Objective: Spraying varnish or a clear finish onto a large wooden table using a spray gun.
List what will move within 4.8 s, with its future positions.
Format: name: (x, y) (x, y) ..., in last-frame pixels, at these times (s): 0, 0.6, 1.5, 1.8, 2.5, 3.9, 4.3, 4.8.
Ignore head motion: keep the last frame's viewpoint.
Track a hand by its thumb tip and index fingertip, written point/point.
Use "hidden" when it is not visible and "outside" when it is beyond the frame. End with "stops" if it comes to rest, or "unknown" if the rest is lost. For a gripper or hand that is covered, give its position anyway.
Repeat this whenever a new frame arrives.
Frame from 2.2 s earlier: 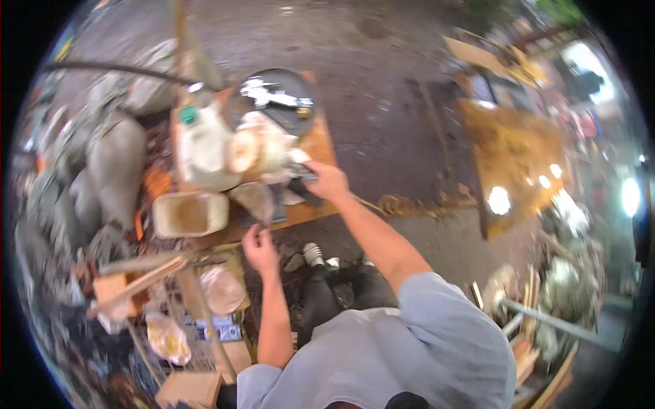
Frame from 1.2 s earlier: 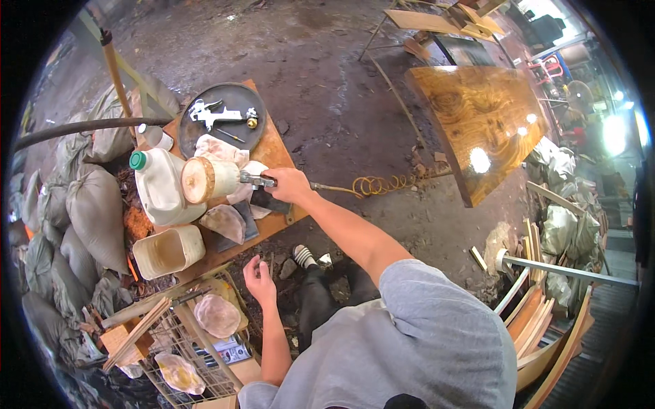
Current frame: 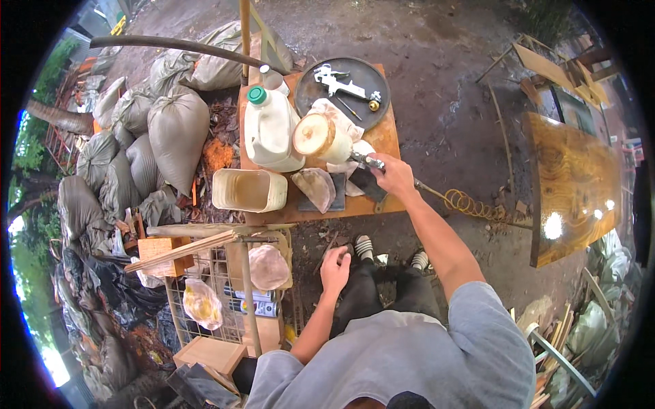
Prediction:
left hand: (348, 256)/(345, 249) (351, 268)/(349, 262) (258, 134)/(249, 114) (258, 132)/(249, 115) (254, 127)/(249, 113) (334, 245)/(332, 236) (352, 297)/(350, 288) unknown
right hand: (374, 171)/(373, 156) (372, 174)/(371, 161) (371, 167)/(370, 155) (372, 172)/(371, 159) (369, 180)/(369, 163) (372, 177)/(374, 157) (382, 185)/(391, 160) (409, 312)/(412, 304)

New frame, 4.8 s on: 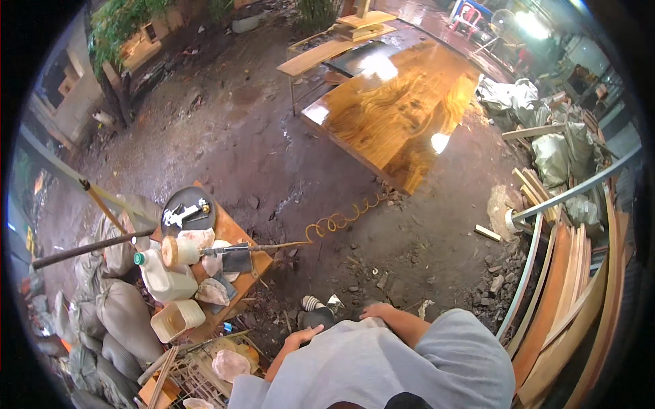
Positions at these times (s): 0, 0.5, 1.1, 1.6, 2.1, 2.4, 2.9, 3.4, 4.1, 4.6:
right hand: (360, 317)/(360, 310) (386, 340)/(377, 335) (397, 327)/(397, 327) (375, 287)/(374, 286) (355, 288)/(348, 283) (373, 297)/(370, 297) (390, 319)/(387, 317) (391, 327)/(402, 319) (400, 329)/(402, 325) (474, 274)/(471, 276)

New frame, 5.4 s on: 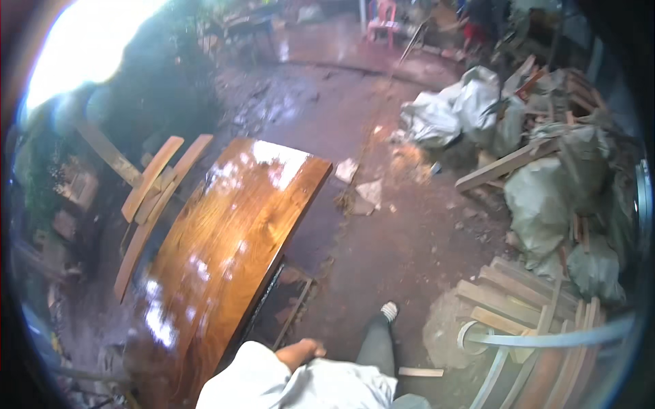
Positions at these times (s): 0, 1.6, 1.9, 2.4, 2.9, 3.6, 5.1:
left hand: (324, 355)/(320, 353) (359, 140)/(361, 149) (385, 131)/(388, 140) (381, 120)/(383, 128) (380, 118)/(382, 127) (412, 154)/(413, 162) (412, 315)/(417, 312)
right hand: outside (307, 96)/(304, 99) (347, 115)/(345, 120) (355, 111)/(354, 117) (353, 107)/(355, 108) (370, 135)/(370, 139) (351, 273)/(355, 269)

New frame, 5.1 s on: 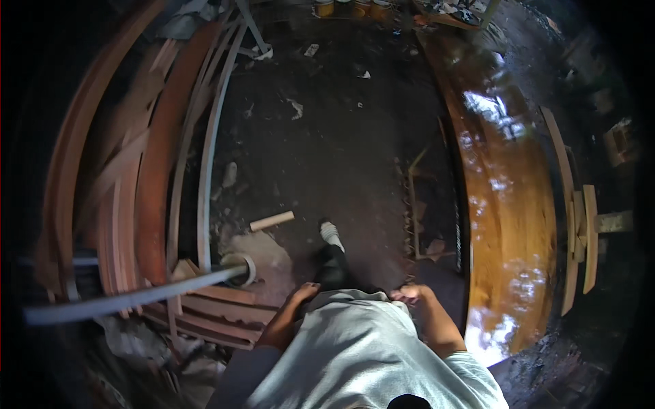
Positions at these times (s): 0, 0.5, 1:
left hand: (320, 285)/(316, 286) (302, 152)/(301, 156) (283, 123)/(285, 127)
right hand: (394, 296)/(391, 299) (390, 189)/(388, 192) (375, 77)/(373, 77)

